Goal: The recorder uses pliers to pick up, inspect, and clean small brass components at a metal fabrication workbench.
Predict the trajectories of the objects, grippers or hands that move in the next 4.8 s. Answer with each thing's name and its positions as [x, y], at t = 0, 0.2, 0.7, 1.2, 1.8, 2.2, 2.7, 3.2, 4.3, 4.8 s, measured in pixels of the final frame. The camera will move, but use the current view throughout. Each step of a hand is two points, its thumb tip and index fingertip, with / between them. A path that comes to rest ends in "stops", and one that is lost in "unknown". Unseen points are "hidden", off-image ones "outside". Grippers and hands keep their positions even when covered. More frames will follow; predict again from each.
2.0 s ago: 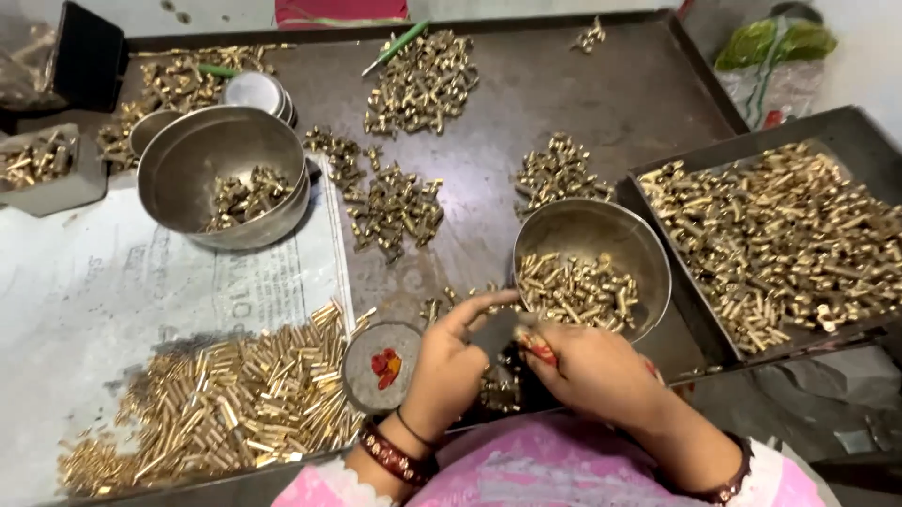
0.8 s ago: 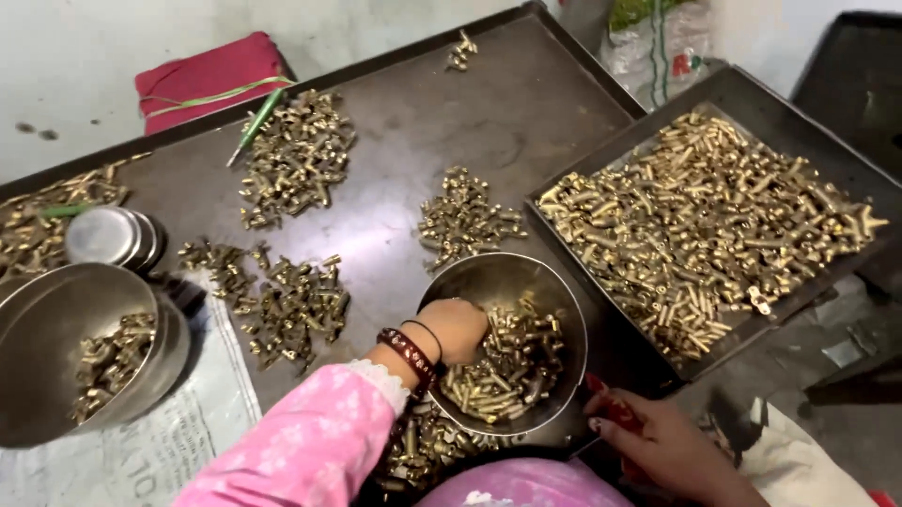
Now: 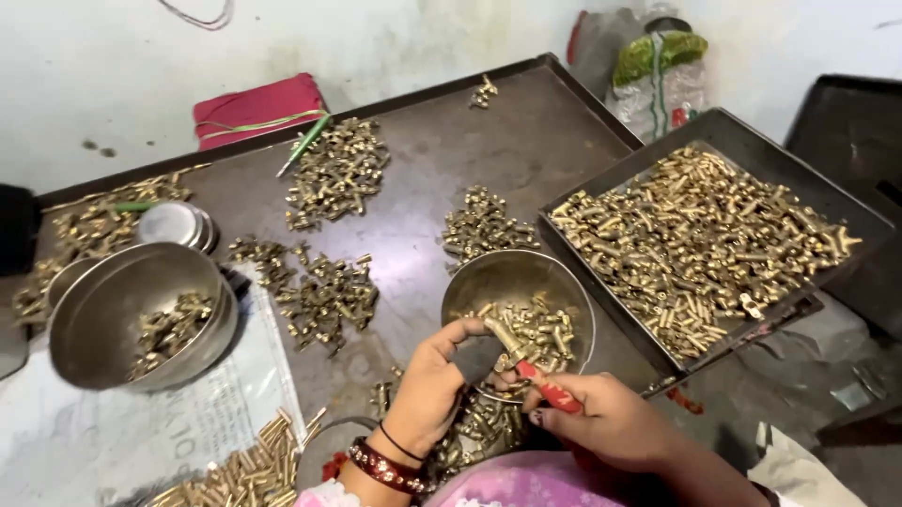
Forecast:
red-handled hand tool: [558, 397] [553, 394] [532, 355] [518, 422] [500, 463] [501, 453] [602, 432] [634, 445] [544, 425] [489, 437]
small brass fitting: [506, 339] [503, 344] [510, 329] [498, 379] [474, 433] [421, 437] hidden hidden hidden hidden
left hand: [487, 351]/[494, 334] [483, 357]/[492, 338] [504, 266]/[536, 273] [489, 303]/[520, 294] [471, 365]/[504, 365] [396, 427]/[412, 399] [439, 401]/[448, 367] [490, 315]/[492, 299] [500, 388]/[480, 376] [468, 357]/[502, 346]
right hand: [539, 418]/[532, 413] [534, 415]/[529, 416] [531, 356]/[537, 352] [498, 412]/[505, 414] outside [499, 481]/[480, 484] [587, 453]/[575, 449] [621, 458]/[616, 449] [507, 414]/[516, 423] [476, 457]/[479, 411]

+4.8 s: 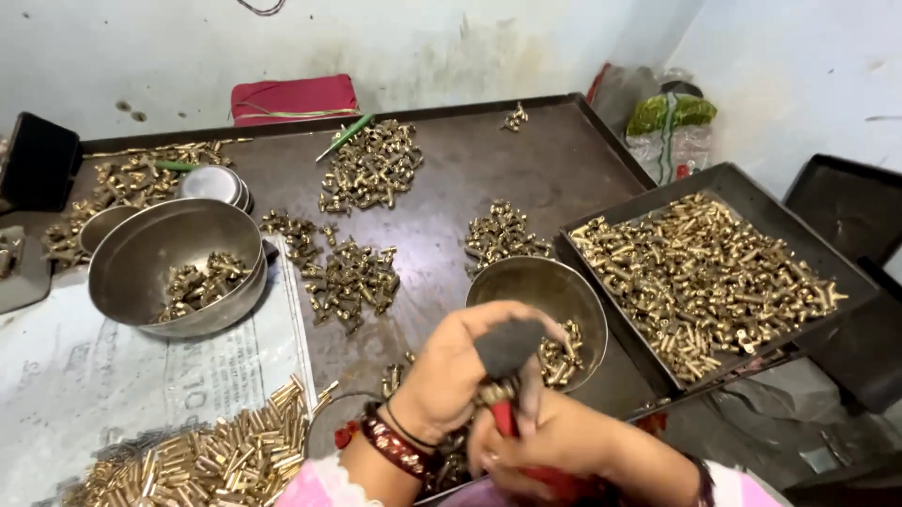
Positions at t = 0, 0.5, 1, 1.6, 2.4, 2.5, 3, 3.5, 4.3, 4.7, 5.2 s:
red-handled hand tool: [506, 422] [518, 451] [500, 452] [573, 408] [639, 453] [636, 438] [587, 397] [511, 422] [470, 425] [479, 416] [587, 440]
small brass fitting: [493, 392] [498, 419] [489, 424] hidden hidden hidden hidden hidden hidden hidden hidden
small brass fitting: hidden hidden hidden hidden hidden hidden [534, 356] [475, 383] [451, 400] [470, 400] hidden
left hand: [513, 331]/[544, 325] [511, 331]/[535, 321] [511, 365]/[541, 355] [347, 435]/[359, 396] [547, 352]/[548, 350] [548, 350]/[550, 346] [511, 361]/[529, 337] [483, 313]/[508, 327] [445, 346]/[462, 337] [438, 388]/[456, 361] [363, 456]/[387, 410]
right hand: [494, 437]/[498, 399] [495, 482]/[485, 488] [488, 456]/[476, 461] [553, 437]/[540, 434] [619, 461]/[610, 451] [616, 450]/[608, 441] [571, 411]/[567, 407] [489, 427]/[500, 428] [470, 434]/[475, 425] [470, 418]/[475, 415] [567, 451]/[558, 448]

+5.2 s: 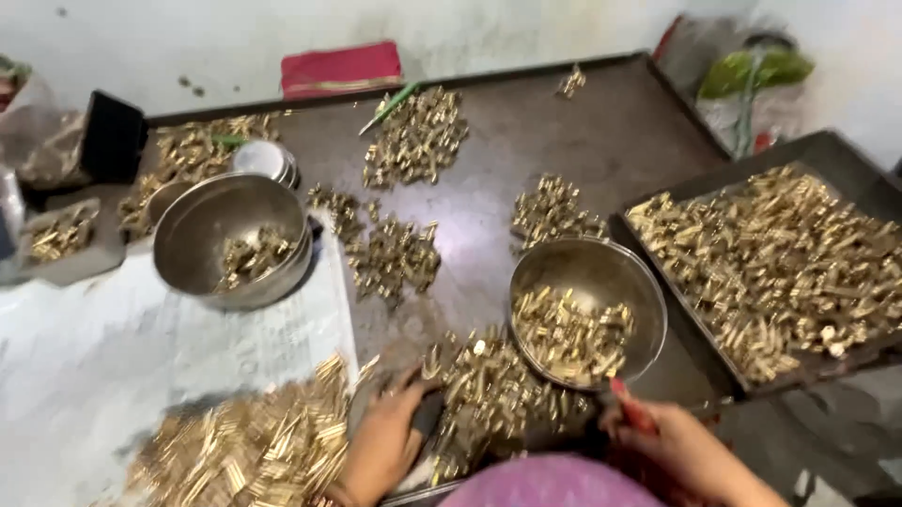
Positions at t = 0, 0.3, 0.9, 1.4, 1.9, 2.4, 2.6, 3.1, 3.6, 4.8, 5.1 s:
red-handled hand tool: [636, 413] [647, 413] [675, 423] [652, 403] [663, 430] [635, 383] [619, 386] [562, 402] [564, 410] [582, 366] [620, 379]
small brass fitting: hidden hidden hidden hidden hidden [577, 341] [569, 350] [542, 369] hidden [571, 346] hidden
left hand: [409, 408]/[433, 366] [548, 336]/[568, 307] [550, 312]/[544, 308] [543, 314]/[538, 306] [546, 317]/[551, 308] [553, 344]/[589, 329] [544, 357]/[582, 341] [560, 293]/[607, 306] [591, 315]/[623, 293] [550, 328]/[569, 309] [416, 346]/[429, 328]
right hand: [613, 421]/[604, 417] [629, 433]/[620, 424] [649, 429]/[639, 420] [628, 414]/[621, 405] [639, 438]/[634, 420] [618, 399]/[607, 388] [600, 401]/[584, 381] [537, 428]/[538, 438] [536, 444]/[530, 449] [564, 369]/[572, 364] [598, 395]/[589, 386]

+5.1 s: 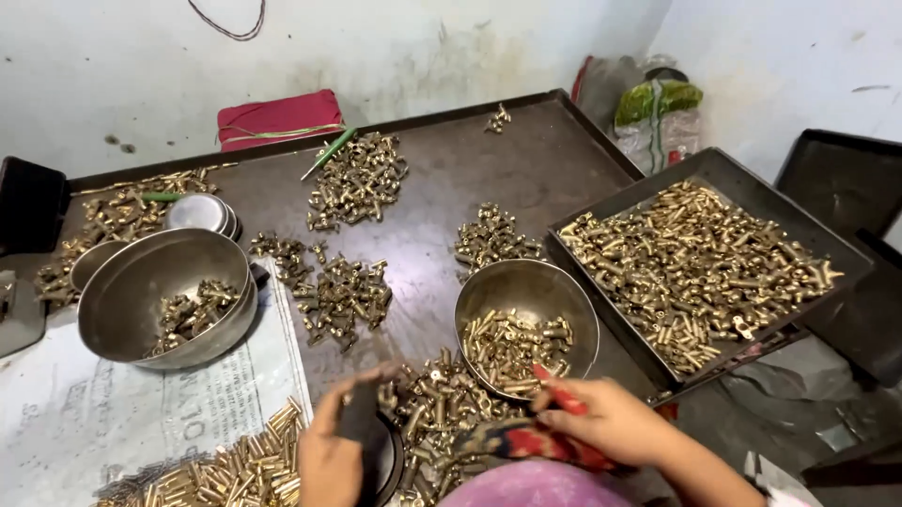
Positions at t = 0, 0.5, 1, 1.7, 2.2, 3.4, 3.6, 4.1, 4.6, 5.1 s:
red-handled hand tool: [567, 400] [647, 418] [651, 416] [502, 384] [516, 403] [616, 397] [620, 412] [651, 448] [595, 401] [513, 383]
small brass fitting: hidden hidden hidden [488, 360] [504, 375] hidden hidden hidden hidden hidden
small brass fitting: hidden hidden hidden hidden hidden hidden hidden hidden [540, 348] [503, 364]
left hand: [368, 397]/[381, 376] [526, 355]/[529, 330] [533, 340]/[547, 316] [493, 296]/[518, 295] [520, 316]/[534, 303] [394, 431]/[398, 399] [438, 410]/[447, 374] [521, 338]/[527, 327] [537, 361]/[551, 342] [534, 313]/[548, 307]
right hand: [549, 418]/[540, 411] [630, 429]/[619, 416] [627, 417]/[623, 392] [511, 393]/[524, 394] [510, 401]/[513, 400] [592, 419]/[580, 413] [598, 428]/[590, 421] [629, 455]/[622, 441] [581, 417]/[569, 401] [521, 401]/[528, 402]

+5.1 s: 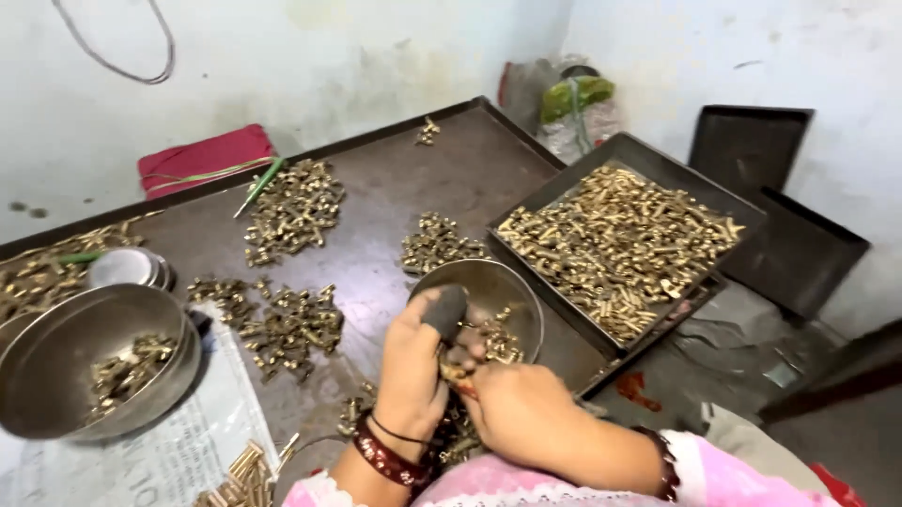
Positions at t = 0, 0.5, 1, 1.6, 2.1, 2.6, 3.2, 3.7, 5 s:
red-handled hand tool: [467, 387] [487, 417] [510, 436] [575, 402] [587, 408] [583, 405] [544, 366] [499, 389] [539, 378]
small brass fitting: [451, 372] [469, 389] [490, 413] hidden hidden hidden hidden hidden hidden
small brass fitting: hidden hidden hidden hidden hidden hidden [472, 300] [470, 378] hidden
left hand: [467, 318]/[480, 309] [464, 332]/[481, 317] [491, 347]/[507, 337] [447, 378]/[458, 353] [425, 374]/[419, 342] [461, 339]/[460, 339] [475, 301]/[481, 294] [455, 353]/[457, 339] [313, 483]/[311, 444]
right hand: [477, 403]/[483, 403] [478, 428]/[486, 427] [504, 447]/[515, 453] [564, 425]/[556, 429] [580, 428]/[573, 428] [576, 422]/[569, 413] [536, 379]/[528, 378] [490, 409]/[491, 413] [525, 405]/[515, 407]

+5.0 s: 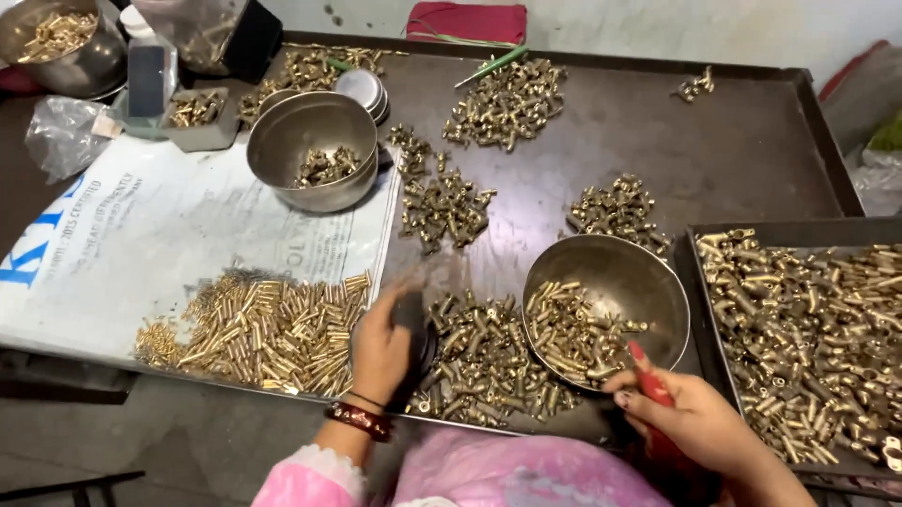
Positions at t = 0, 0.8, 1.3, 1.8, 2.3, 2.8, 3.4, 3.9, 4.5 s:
red-handled hand tool: [653, 387] [680, 403] [675, 404] [670, 390] [643, 390] [593, 416] [594, 359] [631, 351] [685, 407]
small brass fitting: hidden hidden hidden hidden [601, 328] [593, 385] [581, 349] hidden hidden
left hand: [410, 316]/[424, 288] [585, 309]/[582, 307] [572, 306]/[572, 305] [588, 296]/[585, 284] [589, 350]/[614, 333] [653, 295]/[695, 313] [623, 284]/[643, 275] [615, 302]/[642, 282] [398, 317]/[413, 273]
right hand: [619, 398]/[607, 392] [651, 409]/[650, 397] [651, 412]/[645, 390] [641, 400]/[639, 370] [616, 400]/[601, 383] [571, 426]/[561, 431] [581, 368]/[591, 380] [616, 356]/[627, 345] [656, 419]/[638, 403]

